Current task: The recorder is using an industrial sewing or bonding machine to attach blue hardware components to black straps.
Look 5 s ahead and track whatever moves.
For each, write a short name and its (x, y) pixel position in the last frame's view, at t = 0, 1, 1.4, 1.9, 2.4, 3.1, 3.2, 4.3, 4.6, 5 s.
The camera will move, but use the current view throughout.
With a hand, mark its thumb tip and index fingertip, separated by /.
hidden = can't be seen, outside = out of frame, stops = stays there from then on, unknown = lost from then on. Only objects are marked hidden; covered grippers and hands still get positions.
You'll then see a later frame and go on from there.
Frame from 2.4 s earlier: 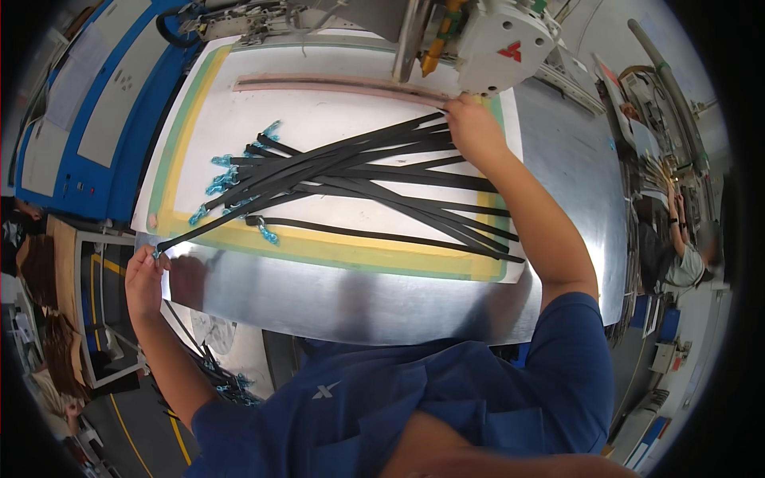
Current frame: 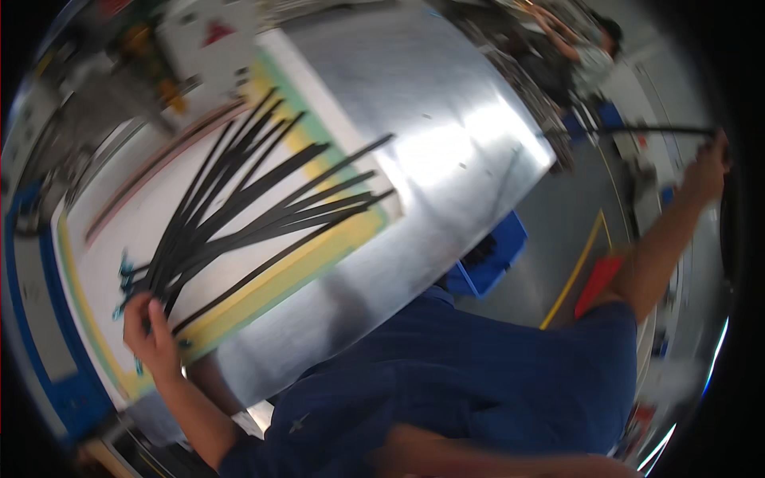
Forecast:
plain black strip: (651, 129) (534, 228) hidden hidden hidden hidden hidden hidden hidden hidden
black strap with blue clasp: hidden hidden hidden (267, 210) (282, 177) (273, 191) (266, 187) (249, 122) (249, 118) (258, 122)
black thread snips: hidden hidden hidden hidden (358, 183) hidden hidden (213, 184) (206, 184) (214, 178)
left hand: (150, 302)/(147, 295) (160, 266)/(151, 263) (168, 278)/(163, 275) (144, 299)/(133, 293) (180, 279)/(173, 271) (210, 254)/(208, 234) (196, 251)/(196, 235) (188, 199)/(184, 197) (187, 199)/(185, 195) (183, 189)/(183, 195)

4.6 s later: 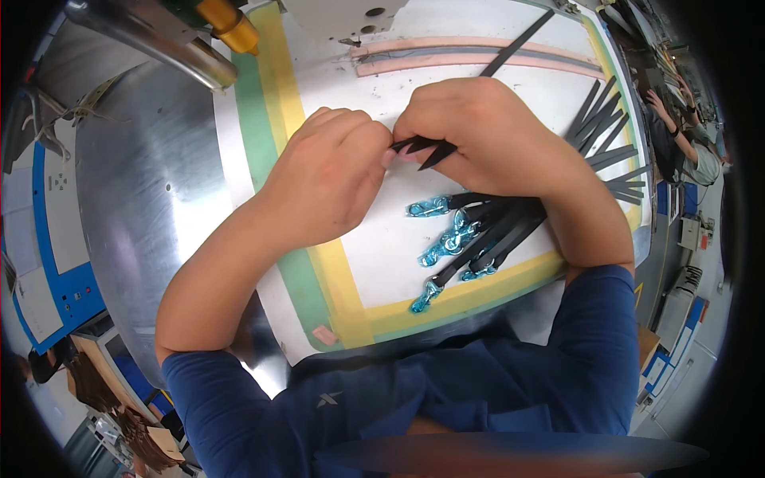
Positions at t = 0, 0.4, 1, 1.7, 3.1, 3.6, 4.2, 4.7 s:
black strap with blue clasp: (488, 72) (491, 82) (483, 50) (494, 48) (488, 39) (467, 37) (453, 36) (507, 42)
black thread snips: (433, 151) (438, 142) (424, 63) (411, 71) (413, 76) hidden hidden hidden
left hand: (377, 154)/(382, 150) (371, 133)/(363, 140) (346, 97)/(327, 53) (333, 84)/(356, 64) (332, 91)/(356, 65) (376, 91)/(376, 83) (385, 82)/(383, 73) (382, 81)/(383, 73)
right hand: (419, 156)/(413, 141) (444, 130)/(425, 114) (426, 62)/(399, 52) (412, 61)/(384, 60) (421, 63)/(390, 61) (392, 53)/(386, 33) (493, 29)/(493, 18) (595, 64)/(603, 56)

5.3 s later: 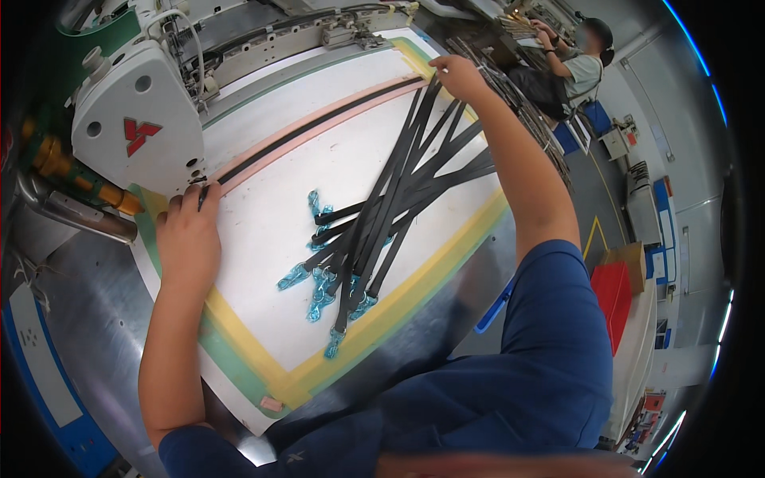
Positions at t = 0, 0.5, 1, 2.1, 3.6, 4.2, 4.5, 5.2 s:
black strap with blue clasp: (320, 119) (311, 123) (294, 132) (297, 129) (287, 135) (311, 123) (310, 120) (323, 116)
black thread snips: hidden hidden (251, 185) (237, 200) (241, 199) (272, 163) (269, 159) hidden
left hand: (200, 218)/(210, 186) (202, 212)/(211, 180) (209, 218)/(210, 190) (220, 226)/(199, 198) (234, 222)/(209, 191) (235, 216)/(208, 191) (233, 213)/(212, 185) (239, 212)/(215, 185)
right hand: (440, 72)/(431, 65) (425, 85)/(422, 85) (264, 177)/(246, 173) (241, 187)/(235, 188) (250, 189)/(240, 184) (285, 160)/(273, 153) (281, 154)/(277, 151) (300, 149)/(293, 148)

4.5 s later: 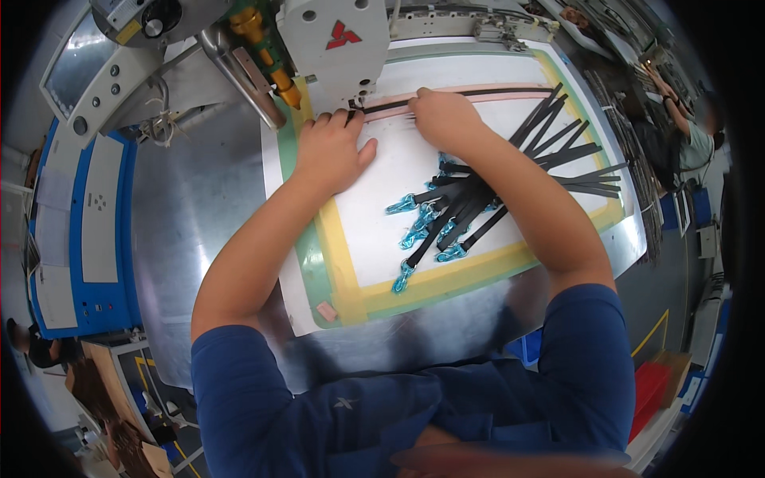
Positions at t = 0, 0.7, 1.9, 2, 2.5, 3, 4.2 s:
black strap with blue clasp: (457, 93) (467, 95) (452, 95) (451, 93) (444, 92) (430, 94) (380, 102)
left hand: (368, 144)/(356, 116) (373, 145)/(360, 117) (423, 128)/(405, 104) (427, 125)/(410, 101) (440, 121)/(425, 99) (456, 116)/(440, 98) (455, 121)/(440, 95)
right hand: (424, 114)/(420, 110) (441, 115)/(435, 113) (466, 107)/(457, 105) (467, 107)/(458, 104) (506, 104)/(490, 97) (505, 105)/(485, 95) (496, 104)/(479, 98)

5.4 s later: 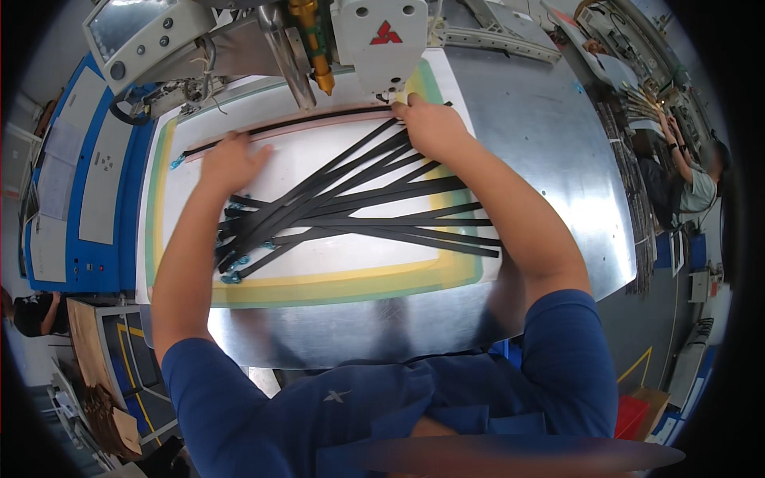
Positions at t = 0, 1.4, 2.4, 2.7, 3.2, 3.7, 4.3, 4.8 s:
black strap with blue clasp: (292, 122) (317, 114) (403, 105) (406, 105) stops
left hand: (269, 150)/(245, 140) (225, 162)/(217, 142) (332, 146)/(311, 117) (337, 154)/(324, 120) (325, 148)/(315, 116) (311, 151)/(304, 116) (312, 153)/(303, 118) (317, 148)/(309, 114)
right hand: (416, 124)/(398, 110) (450, 143)/(456, 138) (434, 114)/(420, 107) (426, 114)/(418, 109) (424, 111)/(419, 104) (349, 129)/(339, 121) (347, 132)/(330, 121) (348, 128)/(335, 117)

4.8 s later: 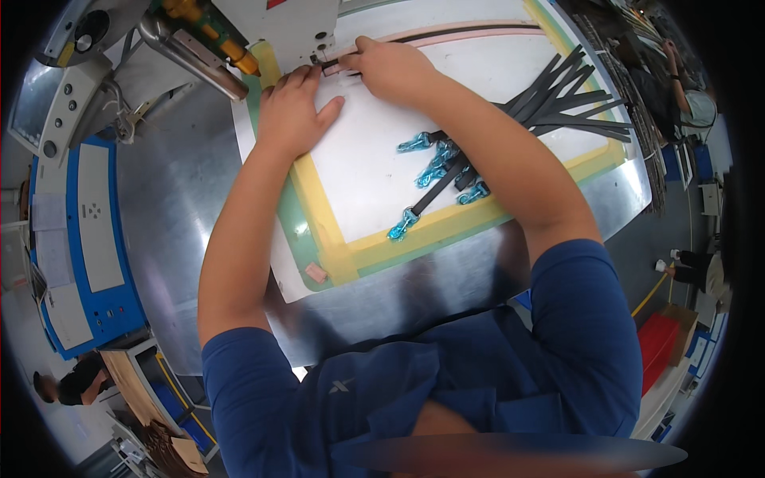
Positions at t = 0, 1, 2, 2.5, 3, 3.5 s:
left hand: (335, 101)/(314, 67) (319, 106)/(306, 74) (344, 106)/(320, 71) (362, 101)/(332, 69) (365, 89)/(335, 67) (372, 83)/(339, 68)
right hand: (365, 72)/(346, 63) (343, 78)/(341, 78) (389, 69)/(375, 67) (407, 61)/(395, 60) (433, 57)/(417, 54) (452, 54)/(435, 50)

